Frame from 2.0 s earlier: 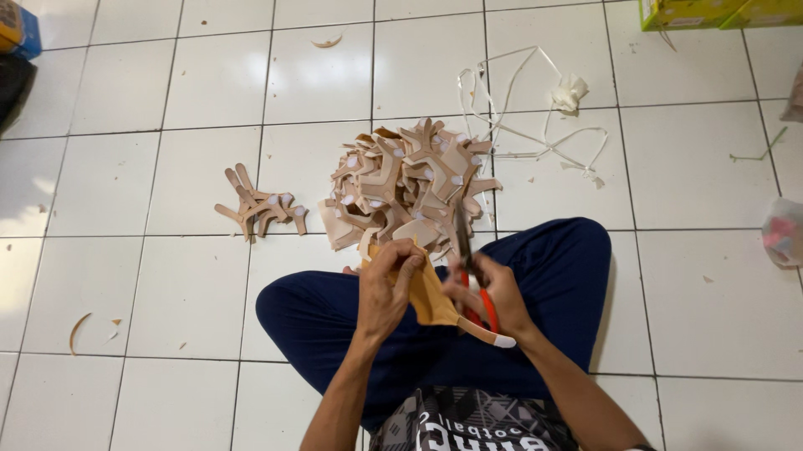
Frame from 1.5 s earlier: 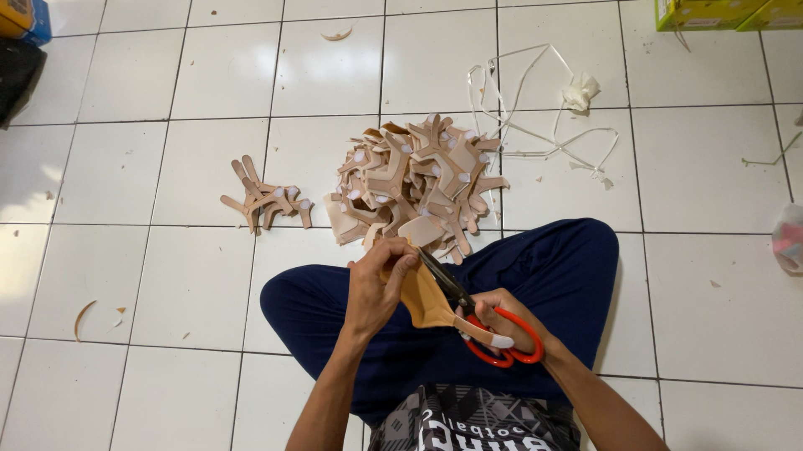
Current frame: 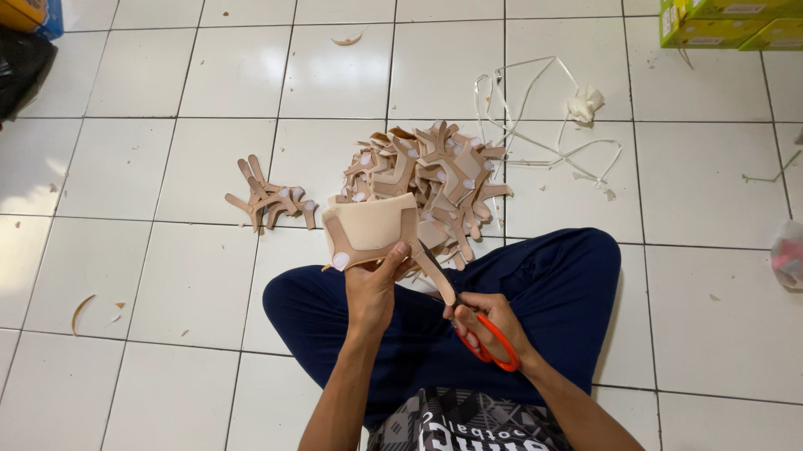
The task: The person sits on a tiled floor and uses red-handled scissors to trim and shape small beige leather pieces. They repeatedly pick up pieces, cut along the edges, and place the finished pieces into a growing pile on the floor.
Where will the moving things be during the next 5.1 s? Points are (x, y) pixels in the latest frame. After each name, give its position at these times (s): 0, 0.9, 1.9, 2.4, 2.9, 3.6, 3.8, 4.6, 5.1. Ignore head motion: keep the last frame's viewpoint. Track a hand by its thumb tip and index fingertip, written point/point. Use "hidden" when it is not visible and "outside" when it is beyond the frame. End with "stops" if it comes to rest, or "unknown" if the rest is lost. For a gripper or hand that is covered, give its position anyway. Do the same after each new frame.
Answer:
beige leather sandal piece: (381, 238) (408, 257) (393, 231) (417, 238) (416, 241) (420, 235) (420, 234) (426, 245) (426, 260)
left hand: (401, 248)/(397, 237) (428, 267)/(431, 260) (398, 251)/(402, 249) (405, 262)/(396, 246) (409, 268)/(405, 253) (404, 263)/(409, 229) (404, 263)/(406, 229) (430, 274)/(413, 230) (411, 248)/(415, 237)
right hand: (460, 308)/(450, 322) (462, 292)/(445, 303) (468, 300)/(466, 321) (451, 320)/(451, 330) (456, 329)/(464, 340) (456, 323)/(464, 338) (460, 321)/(461, 337) (457, 304)/(449, 321) (460, 313)/(451, 328)

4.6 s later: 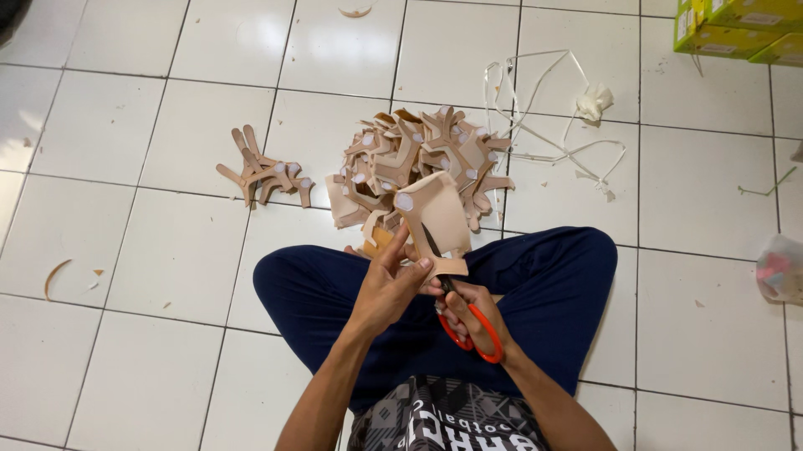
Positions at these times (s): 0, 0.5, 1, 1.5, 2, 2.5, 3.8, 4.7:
beige leather sandal piece: (424, 233) (424, 248) (422, 246) (441, 253) (437, 254) (399, 267) (410, 265) (413, 268)
left hand: (427, 263)/(411, 217) (410, 235)/(414, 224) (402, 227)/(402, 211) (423, 243)/(418, 242) (414, 241)/(414, 234) (402, 236)/(399, 236) (414, 256)/(411, 256) (416, 261)/(416, 249)
right hand: (452, 295)/(441, 311) (454, 303)/(443, 318) (453, 302)/(446, 319) (459, 282)/(444, 297) (459, 285)/(447, 297) (461, 295)/(454, 306) (463, 308)/(457, 324) (451, 311)/(464, 315)

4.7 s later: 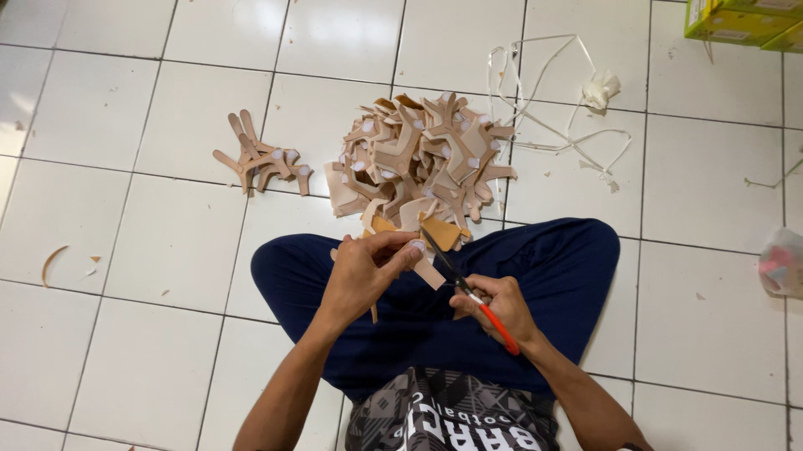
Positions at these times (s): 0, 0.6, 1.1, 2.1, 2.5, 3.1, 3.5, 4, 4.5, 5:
red-handled scissors: (468, 292) (484, 247) (495, 201) (459, 232) (461, 257) (511, 219) (470, 260) (471, 259) (480, 233) (478, 237)
beige leather sandal piece: (412, 258) (268, 163) (256, 153) stops
beige leather sandal piece: hidden hidden hidden (426, 175) (418, 211) (429, 220) (405, 216) (411, 219) (439, 197) (429, 210)
left hand: (415, 251)/(415, 239) (308, 161)/(306, 168) (332, 160)/(333, 155) (425, 157)/(423, 150) (398, 197)/(403, 183) (405, 230)/(402, 212) (403, 227)/(397, 210) (409, 233)/(402, 216) (428, 250)/(433, 235) (428, 239)/(433, 247)
right hand: (450, 301)/(462, 305) (476, 240)/(471, 255) (489, 177)/(476, 197) (463, 223)/(438, 240) (469, 247)/(442, 266) (477, 218)/(487, 205) (447, 277)/(476, 250) (444, 277)/(473, 249) (446, 244)/(456, 224) (450, 256)/(457, 235)

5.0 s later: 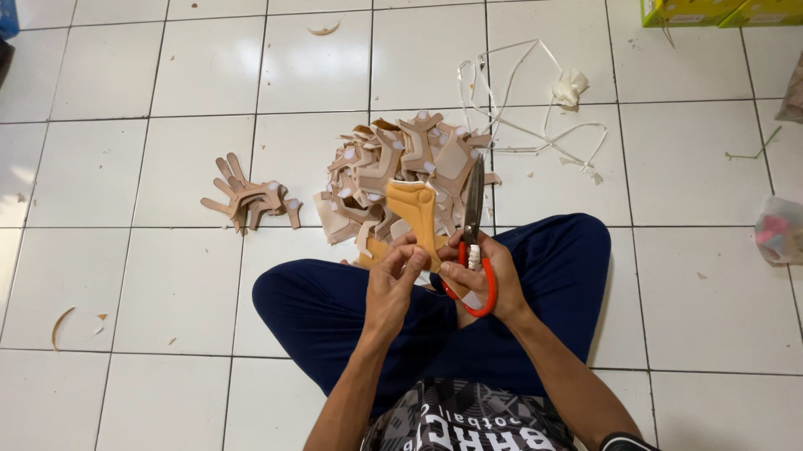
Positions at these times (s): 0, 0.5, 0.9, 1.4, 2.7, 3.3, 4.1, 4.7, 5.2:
red-handled scissors: (472, 246) (462, 304) (478, 295) (478, 238) (474, 301) (475, 307) (480, 293) (472, 269) (460, 297)
beige leather sandal piece: (420, 225) (390, 213) (394, 216) (433, 259) (420, 275) (420, 280) (421, 285) (407, 238) (374, 239)
left hand: (422, 255)/(429, 262) (395, 237)/(400, 234) (398, 242)/(406, 241) (439, 275)/(445, 277) (412, 244)/(410, 239) (412, 249)/(411, 243) (410, 251)/(410, 248) (429, 247)/(432, 232) (396, 238)/(384, 224)
right hand: (447, 268)/(451, 246) (467, 298)/(451, 321) (482, 290)/(466, 309) (442, 251)/(454, 235) (474, 307)/(469, 325) (483, 305)/(464, 331) (477, 293)/(462, 310) (441, 266)/(456, 235) (460, 296)/(450, 312)

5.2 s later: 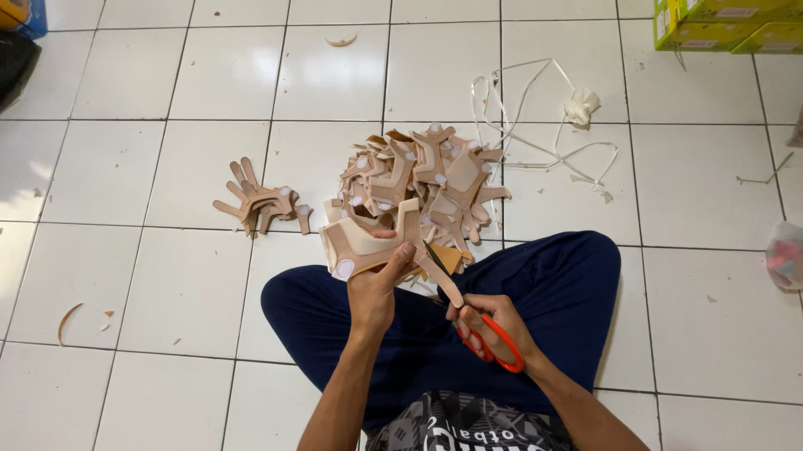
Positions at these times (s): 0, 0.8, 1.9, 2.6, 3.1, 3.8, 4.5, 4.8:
red-handled scissors: (467, 311) (466, 296) (485, 302) (477, 323) (471, 326) (468, 310) (467, 303) (471, 311)
beige leather sandal piece: (383, 248) (411, 260) (396, 224) (424, 243) (419, 241) (427, 243) (436, 252) (435, 257)
left hand: (406, 249)/(393, 234) (434, 262)/(430, 242) (402, 253)/(401, 236) (417, 284)/(411, 253) (408, 265)/(415, 234) (433, 269)/(418, 234) (426, 252)/(427, 239) (413, 241)/(412, 226)
right hand: (467, 309)/(455, 325) (462, 300)/(447, 304) (480, 298)/(476, 318) (468, 333)/(475, 343) (472, 328)/(459, 338) (469, 311)/(460, 330) (469, 303)/(457, 321) (472, 311)/(467, 332)

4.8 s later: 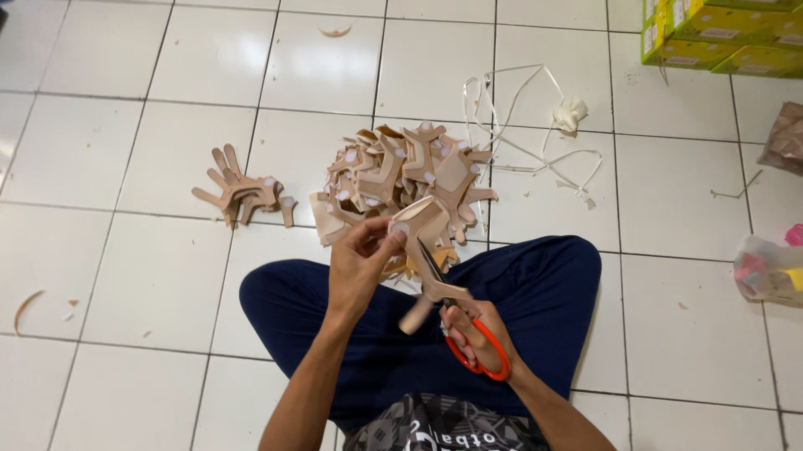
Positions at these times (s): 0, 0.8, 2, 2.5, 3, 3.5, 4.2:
red-handled scissors: (454, 311) (457, 299) (462, 317) (461, 323) (459, 326) (455, 324) (469, 287)
beige leather sandal piece: (422, 256) (445, 266) (385, 259) (385, 267) (389, 268) (401, 282) (235, 185)
left hand: (399, 238)/(399, 223) (426, 259)/(418, 256) (403, 263)/(393, 242) (393, 264)/(386, 255) (394, 262)/(392, 257) (407, 272)/(406, 272) (298, 192)/(303, 179)
right hand: (456, 311)/(450, 331) (458, 290)/(438, 305) (460, 327)/(453, 332) (458, 331)/(455, 342) (456, 338)/(454, 344) (454, 328)/(454, 349) (467, 279)/(458, 301)

